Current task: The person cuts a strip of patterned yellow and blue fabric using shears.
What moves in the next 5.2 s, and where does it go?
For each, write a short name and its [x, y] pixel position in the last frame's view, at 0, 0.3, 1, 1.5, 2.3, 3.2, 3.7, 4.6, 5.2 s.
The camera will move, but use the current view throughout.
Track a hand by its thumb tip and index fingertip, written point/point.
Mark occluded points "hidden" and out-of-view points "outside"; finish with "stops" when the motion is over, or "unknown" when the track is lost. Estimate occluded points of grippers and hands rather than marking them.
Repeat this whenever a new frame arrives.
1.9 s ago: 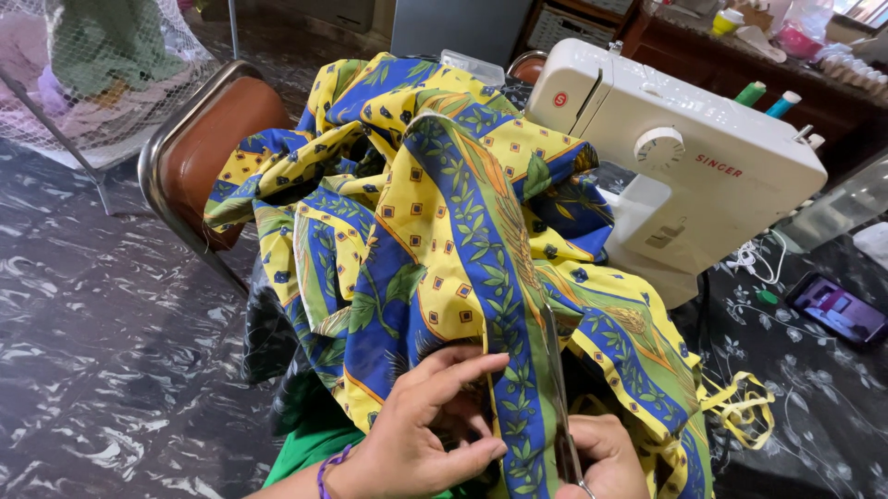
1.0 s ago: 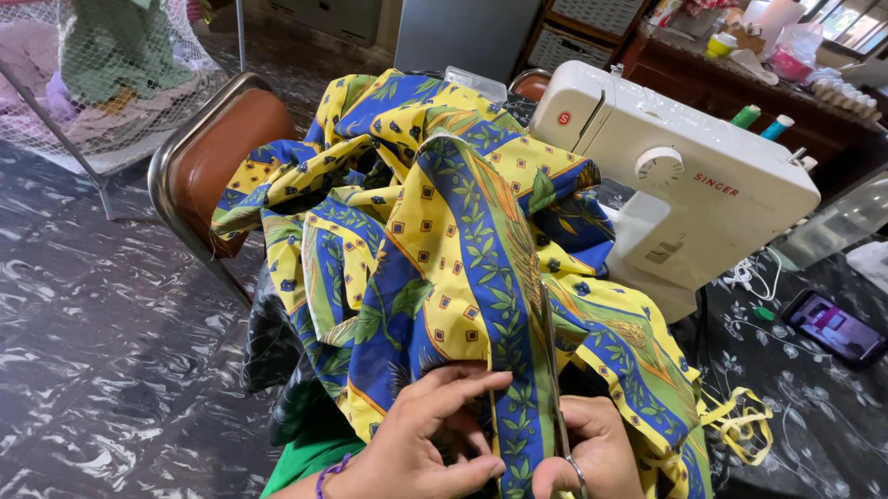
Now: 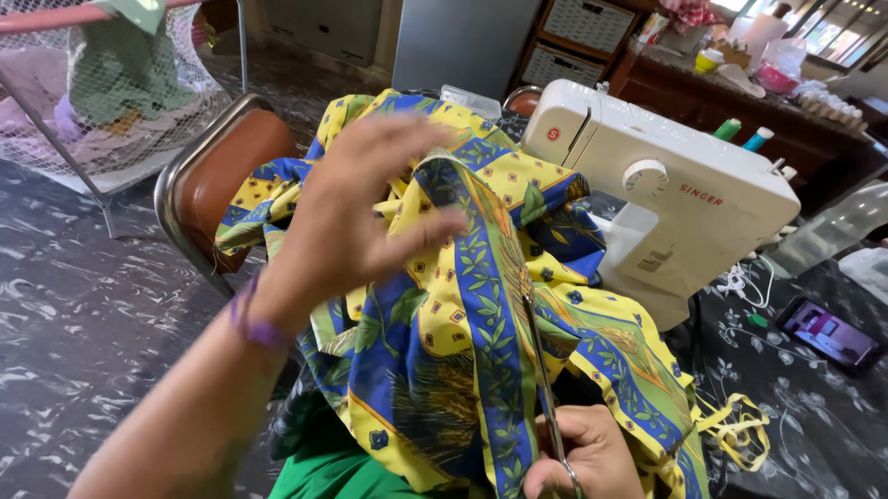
yellow and blue patterned fabric: [447, 294] [445, 295] [452, 296] [452, 306] [449, 312] [449, 313] [448, 319] [451, 331] [450, 334]
metal shears: [548, 409] [547, 400] [565, 420] [559, 423] [547, 410] [546, 404] [555, 412] stops
left hand: [465, 225]/[457, 136] [471, 184]/[469, 194] [532, 183]/[494, 192] [547, 197]/[503, 207] [557, 203]/[522, 214] [564, 223]/[522, 208] [534, 310]/[522, 225] [542, 320]/[545, 228] [537, 334]/[535, 239]
right hand: [508, 473]/[564, 467] [526, 458]/[551, 464] [523, 479]/[537, 472] [530, 465]/[542, 478] [507, 463]/[519, 460] [494, 457]/[505, 462] [510, 451]/[507, 454] [504, 457]/[517, 445] [521, 466]/[524, 449]

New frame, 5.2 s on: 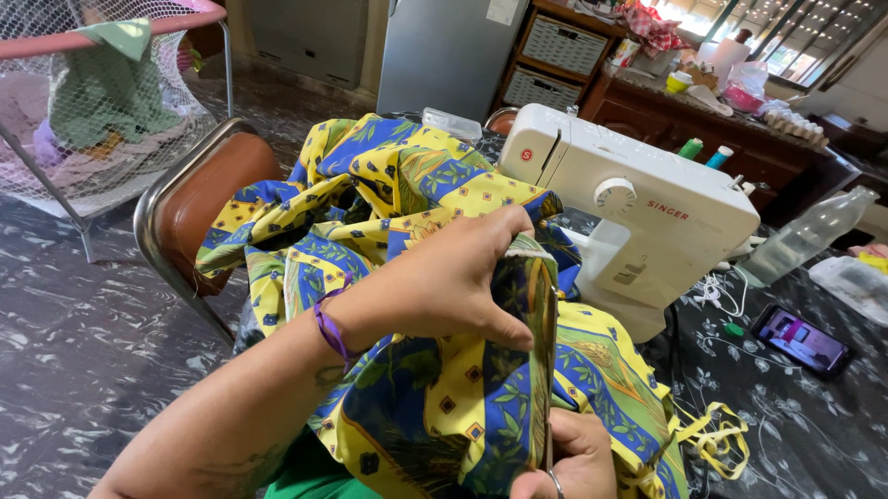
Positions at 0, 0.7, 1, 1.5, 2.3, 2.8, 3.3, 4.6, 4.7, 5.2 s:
yellow and blue patterned fabric: [441, 349] [437, 364] [438, 364] [442, 348] [458, 342] [465, 339] [505, 312] [454, 316] [455, 319] [450, 325]
metal shears: [549, 423] [550, 408] [547, 408] [573, 403] [575, 388] [685, 425] hidden hidden [686, 485] [635, 351]
left hand: [526, 347]/[521, 255] [527, 369]/[526, 276] [527, 370]/[524, 278] [533, 326]/[517, 254] [437, 215]/[441, 228] [492, 293]/[510, 272] [578, 175]/[532, 148] [448, 232]/[470, 198] [459, 230]/[473, 199] [491, 249]/[511, 213]
right hand: [514, 479]/[516, 462] [498, 471]/[499, 438] [498, 453]/[500, 457] outside/[531, 439] [573, 492]/[551, 439] outside/[661, 437] unknown

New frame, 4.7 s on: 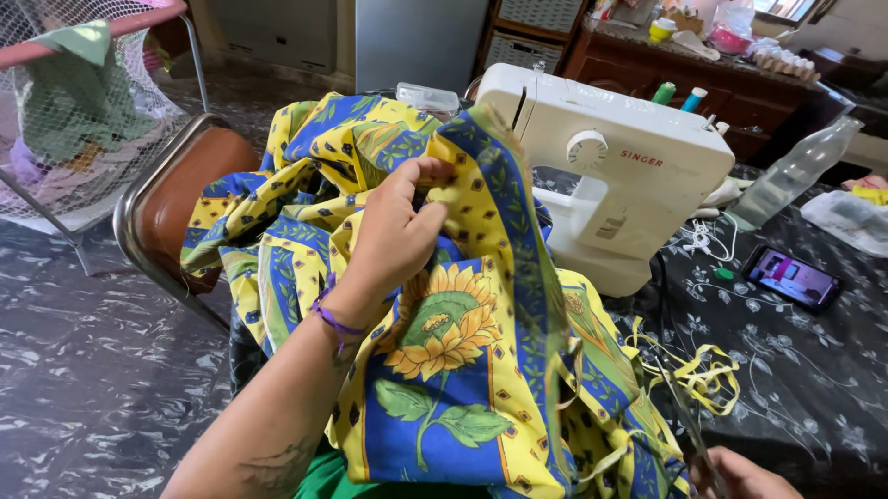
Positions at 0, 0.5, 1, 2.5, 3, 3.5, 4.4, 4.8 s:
yellow and blue patterned fabric: [444, 298] [437, 304] [431, 305] [458, 297] [459, 297] [442, 298] [457, 276] [452, 309]
metal shears: [694, 437] [627, 311] [615, 290] [599, 458] [591, 465] [586, 447] [588, 448] [583, 460]
left hand: [436, 206]/[448, 173] [470, 223]/[486, 183] [445, 241]/[496, 175] [536, 424]/[515, 454] [525, 434]/[493, 479] [479, 486]/[482, 482] [490, 388]/[488, 354] [462, 241]/[478, 200]
right hand: [698, 479]/[688, 463] [562, 348]/[600, 330] [558, 319]/[584, 310] outside/[565, 475] outside [536, 498]/[538, 449] outside/[542, 455] outside/[539, 477]

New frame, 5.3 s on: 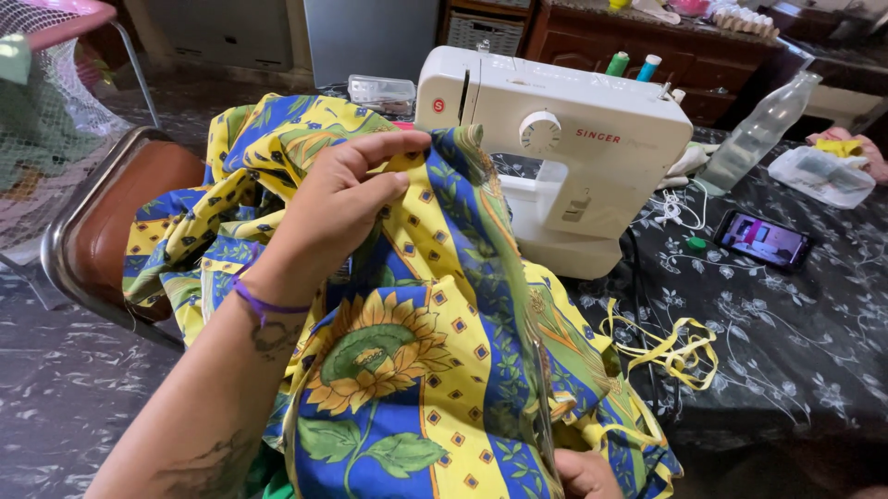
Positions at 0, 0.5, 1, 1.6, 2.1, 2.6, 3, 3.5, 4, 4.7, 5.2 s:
yellow and blue patterned fabric: [402, 305] [394, 297] [390, 295] [386, 295] [386, 296] [387, 295] [388, 296] [382, 299] [377, 304] [367, 307] [361, 317]
metal shears: [545, 416] [547, 417] [543, 423] [544, 424] [542, 423] [546, 423] [545, 413] [552, 392] [553, 390] [556, 392] [564, 374]
left hand: [406, 181]/[434, 145] [417, 188]/[427, 148] [414, 189]/[423, 149] [411, 187]/[420, 145] [412, 189]/[423, 148] [412, 188]/[420, 142] [415, 187]/[420, 140] [420, 195]/[429, 147] [423, 200]/[432, 149] [421, 203]/[431, 154] [429, 218]/[444, 167]
right hand: [536, 496]/[507, 453] [502, 471]/[505, 431] [500, 471]/[498, 436] [505, 483]/[505, 439] [504, 483]/[503, 446] [515, 481]/[506, 440] [503, 477]/[503, 441] [509, 446]/[515, 437] [513, 453]/[526, 445] [504, 446]/[530, 450] [511, 441]/[538, 427]

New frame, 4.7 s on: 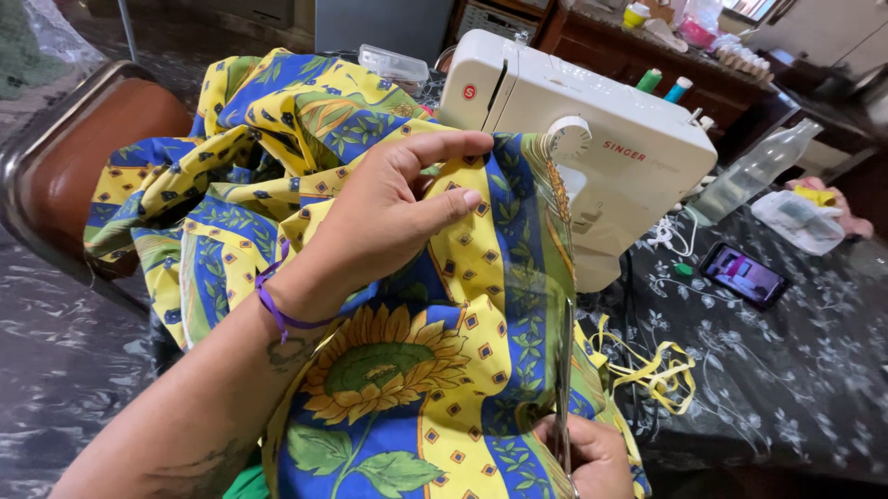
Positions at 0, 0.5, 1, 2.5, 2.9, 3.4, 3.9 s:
yellow and blue patterned fabric: [409, 298] [403, 307] [403, 308] [396, 326] [401, 333] [404, 342] [404, 342]
metal shears: [563, 402] [574, 386] [573, 384] [584, 366] stops
left hand: [480, 197]/[494, 146] [485, 214]/[507, 162] [489, 213]/[510, 161] [499, 239]/[521, 182] [504, 247]/[527, 191] [508, 264]/[534, 203] [511, 264]/[536, 204]
right hand: [505, 451]/[531, 457] [514, 447]/[542, 435] [526, 436]/[544, 434] [534, 429]/[540, 408] [542, 434]/[529, 394] [546, 432]/[536, 388] [532, 419]/[545, 409]

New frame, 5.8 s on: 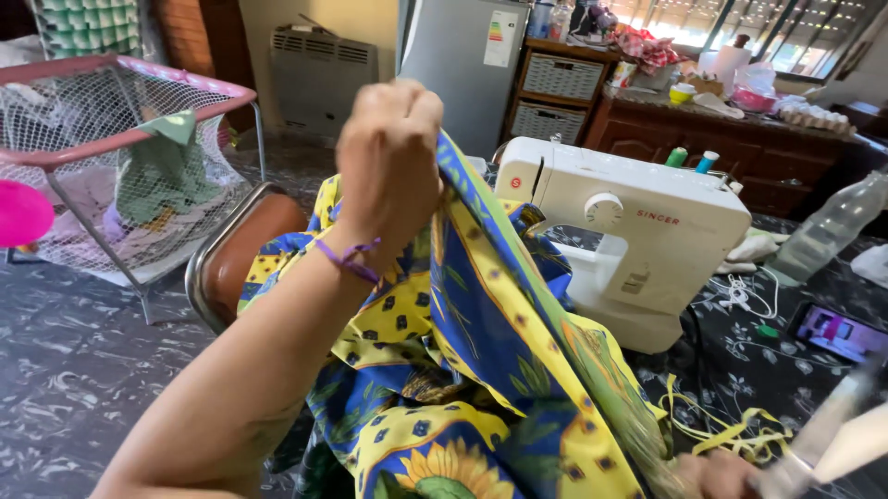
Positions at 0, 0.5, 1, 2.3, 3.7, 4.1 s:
yellow and blue patterned fabric: [451, 340] [447, 334] [470, 335] [453, 350] [441, 345] [431, 339]
metal shears: hidden hidden [638, 472] [603, 414] [619, 459] [675, 461]
left hand: [406, 149]/[419, 147] [324, 161]/[328, 175] [464, 103]/[463, 103] [480, 467]/[485, 478] [527, 483]/[538, 485] outside/[547, 494]

